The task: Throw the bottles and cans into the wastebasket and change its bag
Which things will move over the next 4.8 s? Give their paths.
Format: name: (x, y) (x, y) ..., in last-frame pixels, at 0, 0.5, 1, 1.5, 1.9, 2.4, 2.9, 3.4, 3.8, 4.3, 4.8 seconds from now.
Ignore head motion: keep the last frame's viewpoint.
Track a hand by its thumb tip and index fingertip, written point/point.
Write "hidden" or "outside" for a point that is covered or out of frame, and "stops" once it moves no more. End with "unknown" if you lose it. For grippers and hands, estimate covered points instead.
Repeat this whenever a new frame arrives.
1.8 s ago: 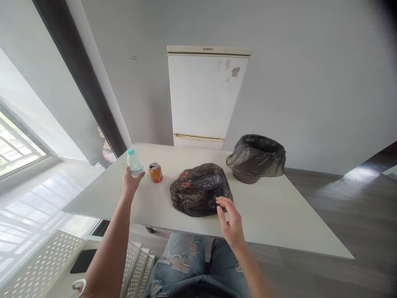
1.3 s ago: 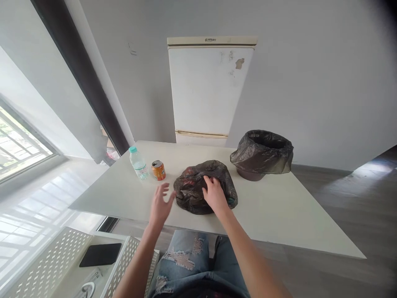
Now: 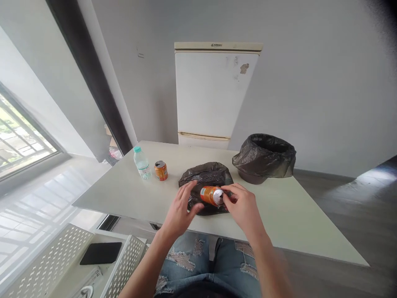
orange drink can: (212, 196) (172, 187) (156, 185) stops
clear plastic bottle with teal cap: hidden hidden hidden hidden hidden hidden hidden (236, 203) (240, 209) (247, 201) (240, 198)
loose black plastic bag: (207, 186) (207, 187) (207, 187) (206, 190) (214, 192) (219, 190) (222, 190) (222, 197) (223, 212) (222, 219) (224, 221)
left hand: (199, 201)/(197, 182) (177, 194)/(167, 180) (161, 185)/(150, 179) (170, 194)/(168, 188) (201, 204)/(205, 196) (200, 208)/(202, 202) (200, 208)/(204, 201) (199, 206)/(200, 194) (194, 206)/(195, 190) (196, 199)/(195, 194) (197, 193)/(201, 190)
right hand: (224, 193)/(219, 190) (222, 195)/(214, 188) (210, 200)/(205, 200) (223, 192)/(224, 180) (222, 190)/(217, 190) (238, 191)/(237, 185) (242, 192)/(243, 181) (243, 200)/(243, 203) (268, 207)/(268, 204) (292, 206)/(291, 206) (280, 206)/(279, 207)

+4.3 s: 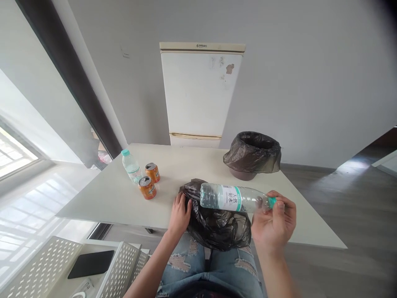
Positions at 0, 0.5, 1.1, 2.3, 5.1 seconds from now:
clear plastic bottle with teal cap: (236, 199) (228, 196) (190, 199) (120, 181) (120, 181)
loose black plastic bag: (214, 218) (215, 220) (210, 221) (207, 217) (212, 210)
left hand: (189, 199)/(188, 195) (188, 193)/(193, 190) (183, 206)/(176, 190) (137, 193)/(124, 191) (164, 215)/(172, 206)
right hand: (277, 200)/(277, 200) (265, 201)/(265, 202) (228, 214)/(228, 193) (229, 205)/(228, 208) unknown

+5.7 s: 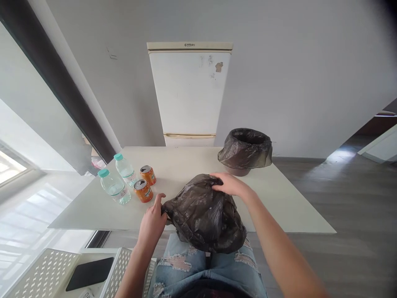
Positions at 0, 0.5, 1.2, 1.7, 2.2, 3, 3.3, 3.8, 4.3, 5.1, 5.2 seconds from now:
loose black plastic bag: (206, 214) (211, 203) (200, 197) (195, 200) (187, 215) (221, 202) (216, 203) (208, 206) (203, 207) stops
left hand: (159, 215)/(165, 199) (173, 219)/(163, 193) (182, 208)/(187, 200) (176, 221)/(177, 199) (227, 216)/(223, 193) (194, 208)/(193, 201) (183, 210)/(185, 201) (209, 209)/(213, 197) (206, 208)/(207, 195) (183, 207)/(182, 199) (180, 205)/(178, 203)
right hand: (215, 186)/(211, 177) (221, 170)/(219, 169) (229, 161)/(225, 167) (228, 177)/(225, 179) (225, 198)/(226, 202) (260, 197)/(257, 201) (249, 199)/(249, 195) (220, 207)/(213, 197) (216, 207)/(211, 196) (231, 205)/(227, 193) unknown

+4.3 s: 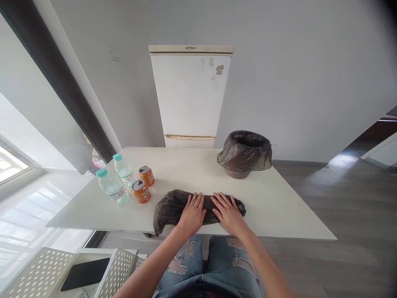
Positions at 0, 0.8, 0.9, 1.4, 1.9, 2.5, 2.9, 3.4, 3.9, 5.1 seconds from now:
loose black plastic bag: (200, 209) (201, 209) (202, 209) (208, 207) (210, 207) (209, 204) (219, 204) (229, 199) (205, 204) (198, 210)
left hand: (204, 209)/(205, 196) (181, 208)/(180, 199) (177, 206)/(176, 204) (175, 204)/(174, 204) (208, 218)/(204, 194) (214, 215)/(207, 200) (206, 219)/(203, 205) (195, 214)/(198, 205) (196, 212)/(196, 207) (184, 214)/(187, 196)
right hand: (214, 208)/(209, 197) (229, 207)/(225, 195) unknown

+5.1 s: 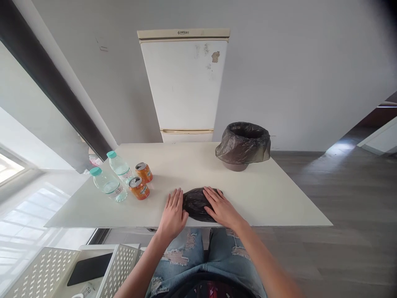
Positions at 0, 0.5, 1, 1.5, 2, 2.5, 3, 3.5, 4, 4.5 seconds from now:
loose black plastic bag: (197, 204) (200, 204) (200, 205) (201, 204) (201, 203) (198, 199) (201, 198) (197, 199) (194, 197) (192, 197)
left hand: (184, 208)/(185, 191) (202, 208)/(203, 191) (203, 208)/(203, 192) (189, 209)/(191, 193) (179, 203)/(186, 198) (172, 200)/(185, 192) (203, 204)/(204, 193) (199, 205)/(200, 194) (184, 202)/(186, 189) (184, 201)/(184, 186)
right hand: (206, 206)/(202, 189) (203, 207)/(201, 190) (205, 206)/(201, 191) (214, 209)/(211, 192) (218, 205)/(211, 198) (221, 199)/(213, 202) (223, 196)/(211, 188) (203, 199)/(199, 189) (205, 197)/(201, 186) (206, 197)/(201, 184)

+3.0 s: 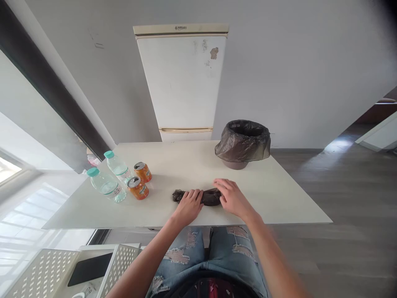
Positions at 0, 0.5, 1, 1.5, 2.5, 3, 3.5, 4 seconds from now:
loose black plastic bag: (201, 197) (197, 198) (194, 196) (192, 196) (189, 196) (193, 196) (194, 198) (209, 195)
left hand: (203, 203)/(204, 192) (199, 204)/(200, 193) (183, 201)/(186, 189) (184, 201)/(183, 185) (181, 205)/(179, 188) (179, 205)/(176, 189) (184, 207)/(186, 192) (200, 210)/(202, 201)
right hand: (223, 194)/(211, 187) (203, 198)/(199, 188) (204, 196)/(201, 185) (206, 196)/(201, 183) (203, 200)/(198, 186) (215, 188)/(214, 183) (201, 195)/(206, 194) (206, 191)/(205, 187)

